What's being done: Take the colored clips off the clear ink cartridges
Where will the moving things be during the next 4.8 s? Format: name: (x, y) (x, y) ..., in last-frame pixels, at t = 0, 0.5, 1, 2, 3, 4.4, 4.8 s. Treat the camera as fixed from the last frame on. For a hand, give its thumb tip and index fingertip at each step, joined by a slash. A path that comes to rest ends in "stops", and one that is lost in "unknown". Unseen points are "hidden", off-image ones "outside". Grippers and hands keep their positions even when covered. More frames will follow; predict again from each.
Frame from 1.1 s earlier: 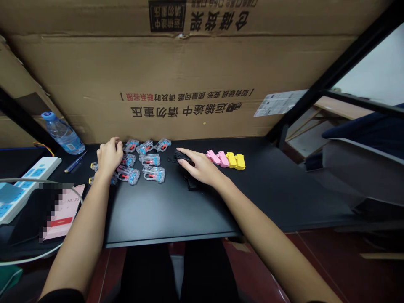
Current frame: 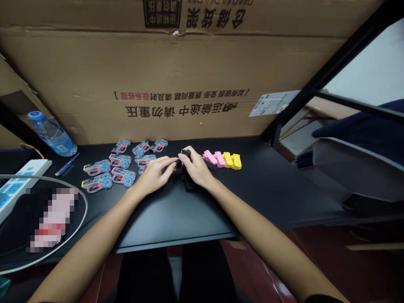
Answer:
black plastic clips: (185, 156) (180, 160) (189, 154) (180, 156) (187, 147) (187, 166) (180, 171)
left hand: (176, 164)/(180, 167) (172, 171)/(177, 172) (170, 165)/(172, 167) (173, 158)/(173, 162) (169, 163)/(165, 170) (166, 172)/(176, 169) (159, 162)/(167, 161)
right hand: (179, 154)/(182, 158) (174, 160)/(178, 162) (182, 152)/(186, 155) (174, 158)/(175, 146) (183, 152)/(183, 137) (178, 168)/(179, 166) (168, 175)/(175, 175)

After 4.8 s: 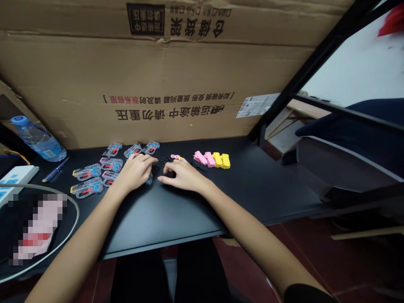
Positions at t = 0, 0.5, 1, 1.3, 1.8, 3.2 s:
black plastic clips: (170, 173) (180, 173) (180, 172) (176, 175) (165, 172) (165, 172)
left hand: (150, 164)/(158, 163) (177, 183)/(183, 174) (172, 175)/(174, 169) (181, 184)/(174, 162) (141, 155)/(141, 162) (147, 172)/(148, 158)
right hand: (159, 177)/(166, 176) (188, 171)/(192, 165) (179, 152)/(188, 161) (169, 158)/(177, 168) (185, 146)/(187, 154) (172, 164)/(167, 157)

